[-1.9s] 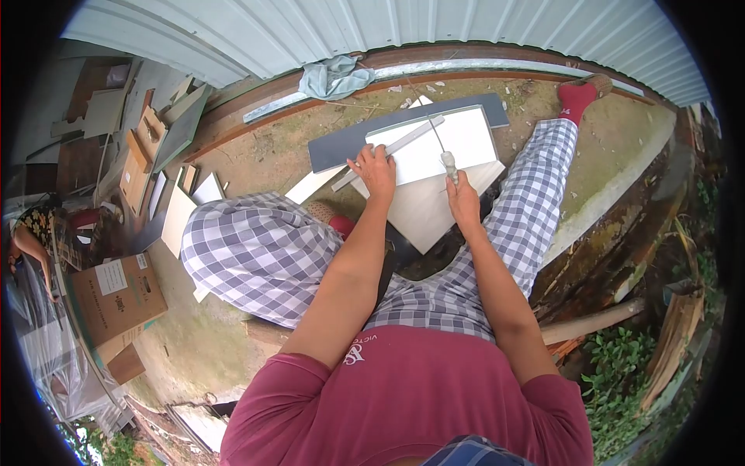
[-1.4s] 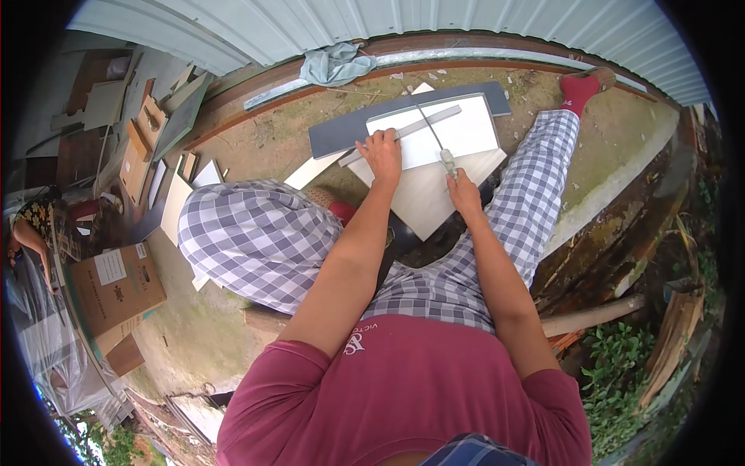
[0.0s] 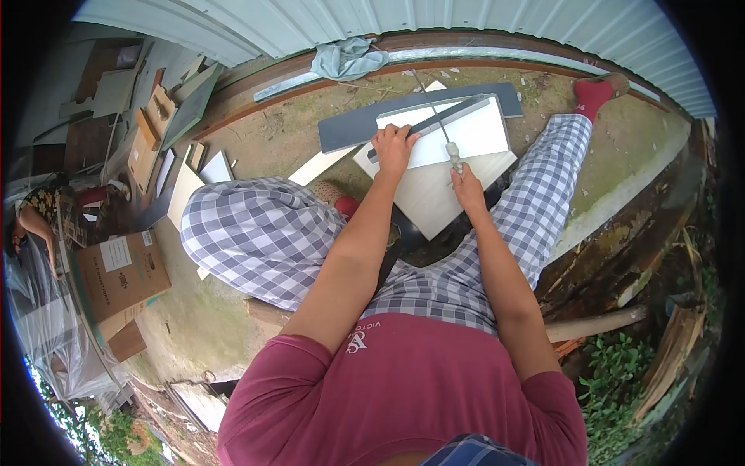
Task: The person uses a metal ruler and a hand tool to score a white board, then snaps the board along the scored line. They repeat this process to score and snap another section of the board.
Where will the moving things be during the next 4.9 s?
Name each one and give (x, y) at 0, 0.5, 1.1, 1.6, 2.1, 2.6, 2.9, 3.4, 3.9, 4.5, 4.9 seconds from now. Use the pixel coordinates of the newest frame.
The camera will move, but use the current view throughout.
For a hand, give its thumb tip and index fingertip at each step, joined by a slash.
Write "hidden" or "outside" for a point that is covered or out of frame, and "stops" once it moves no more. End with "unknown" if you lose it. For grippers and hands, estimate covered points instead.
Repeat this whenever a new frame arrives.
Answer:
grey ruler-like strip: (424, 125) (424, 122) (424, 121) (424, 121) (414, 118) (410, 125) (408, 126) (403, 126) stops
long knife with wrapped handle: (447, 137) (438, 143) (438, 145) (442, 160) (437, 151) (462, 139) (452, 141) (448, 142) (439, 138) (432, 125) (436, 131)
left hand: (416, 137)/(409, 128) (411, 137)/(404, 127) (410, 138)/(405, 126) (411, 137)/(405, 126) (401, 136)/(397, 124) (411, 135)/(402, 116) (424, 124)/(419, 113) (415, 125)/(414, 119) stops
right hand: (452, 169)/(459, 168) (447, 174)/(454, 173) (445, 174)/(454, 172) (448, 186)/(457, 185) (442, 182)/(449, 181) (462, 165)/(470, 164) (463, 165)/(465, 170) (455, 164)/(460, 168) (446, 163)/(450, 167) (442, 148)/(448, 158) (444, 157)/(451, 162)

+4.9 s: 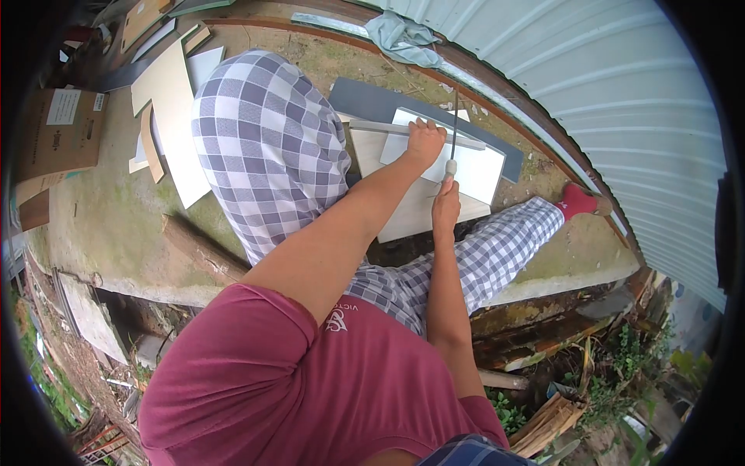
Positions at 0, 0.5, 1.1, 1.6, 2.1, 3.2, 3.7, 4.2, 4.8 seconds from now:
long knife with wrapped handle: (453, 155) (452, 157) (447, 166) (444, 169) (447, 161) (442, 172) (447, 162) (443, 170) (443, 170)
right hand: (448, 179)/(447, 185) (448, 181)/(446, 188) (441, 189)/(439, 195) (438, 191)/(431, 198) (441, 184)/(434, 191) (434, 193)/(430, 200) (441, 186)/(435, 193) (434, 192)/(432, 199) (433, 192)/(432, 199)

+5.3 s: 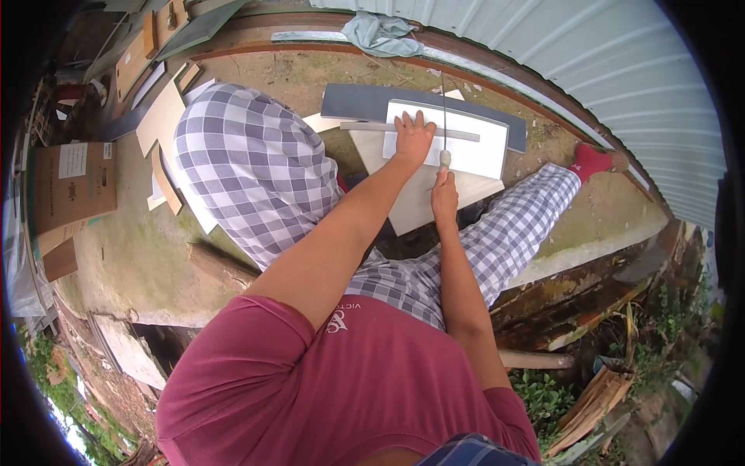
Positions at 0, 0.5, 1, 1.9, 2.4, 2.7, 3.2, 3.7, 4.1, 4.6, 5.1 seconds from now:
long knife with wrapped handle: (445, 146) (446, 147) (444, 152) (446, 147) (446, 144) (447, 143) (462, 146) (448, 151) (446, 142) (446, 141) (444, 131)
right hand: (442, 170)/(442, 179) (442, 172)/(441, 180) (441, 174)/(441, 182) (442, 170)/(443, 178) (443, 168)/(443, 176) (445, 167)/(445, 175) (461, 171)/(453, 175) (441, 177)/(446, 183) (439, 169)/(447, 174) (439, 169)/(448, 174) (437, 158)/(445, 163)

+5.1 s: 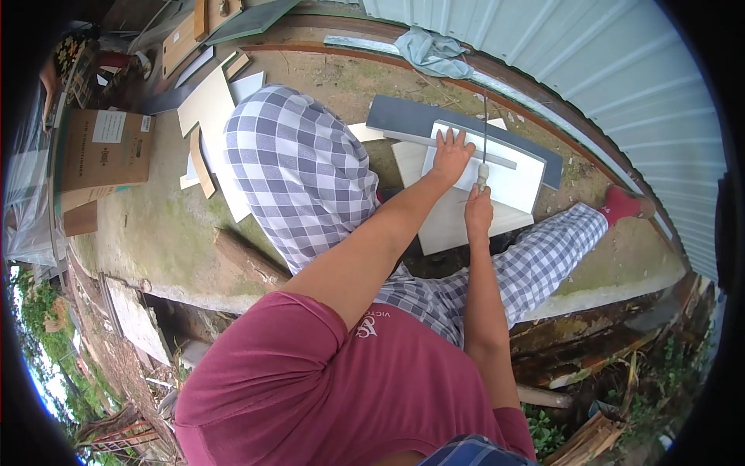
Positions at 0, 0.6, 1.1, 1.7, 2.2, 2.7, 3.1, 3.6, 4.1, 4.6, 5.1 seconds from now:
long knife with wrapped handle: (484, 158) (484, 173) (484, 175) (485, 174) (487, 166) (487, 158) (487, 169) (488, 165) (488, 166) (485, 166) (482, 178)
right hand: (474, 184)/(481, 190) (473, 197)/(480, 202) (473, 200)/(479, 207) (474, 199)/(480, 204) (475, 192)/(481, 197) (479, 186)/(486, 193) (478, 195)/(484, 202) (480, 190)/(486, 197) (481, 191)/(485, 198) (474, 195)/(480, 200) (469, 204)/(476, 207)

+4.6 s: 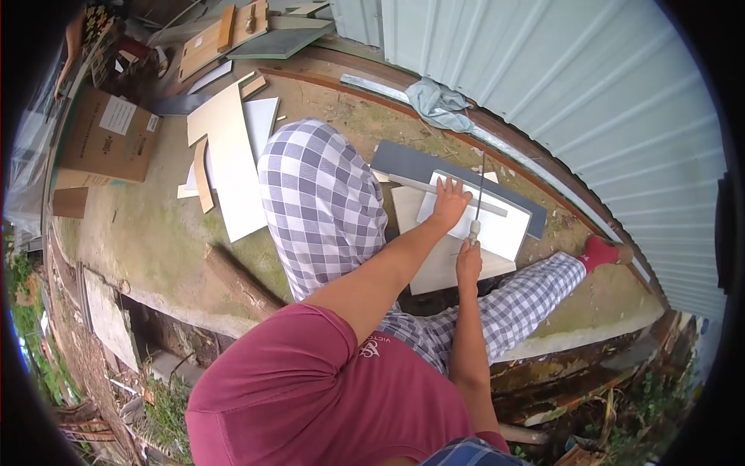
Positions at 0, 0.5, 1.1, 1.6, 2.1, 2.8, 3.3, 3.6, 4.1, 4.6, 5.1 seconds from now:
long knife with wrapped handle: (477, 216) (474, 226) (475, 222) (480, 217) (477, 217) (483, 234) (474, 225) (470, 227) stops
right hand: (465, 241)/(470, 246) (459, 249)/(465, 253) (463, 244)/(468, 249) (469, 239)/(473, 244) (467, 240)/(473, 245) (475, 260)/(475, 265) (468, 249)/(470, 254) (466, 253)/(474, 254) (483, 264)/(494, 258) (494, 332)/(514, 312) (474, 375)/(487, 357)

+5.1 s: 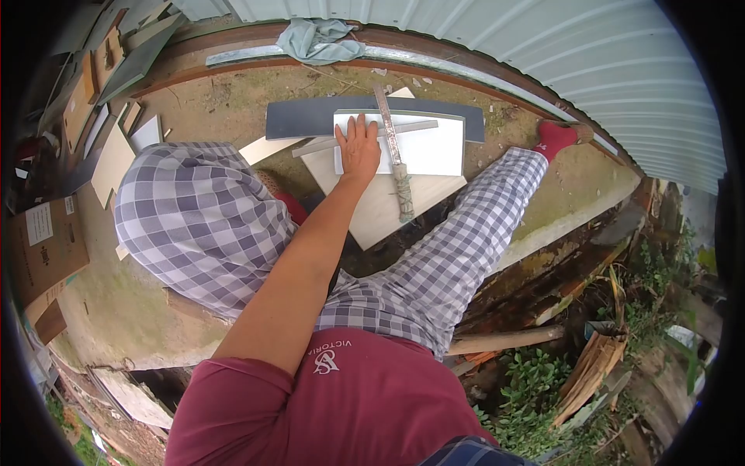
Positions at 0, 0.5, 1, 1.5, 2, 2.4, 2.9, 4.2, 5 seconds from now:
right hand: (456, 323)/(464, 298) (465, 347)/(469, 329) (455, 353)/(457, 336) (449, 353)/(448, 338) (445, 352)/(441, 339) (437, 349)/(431, 338) (439, 356)/(432, 347) (404, 180)/(424, 169) (402, 187)/(409, 178)

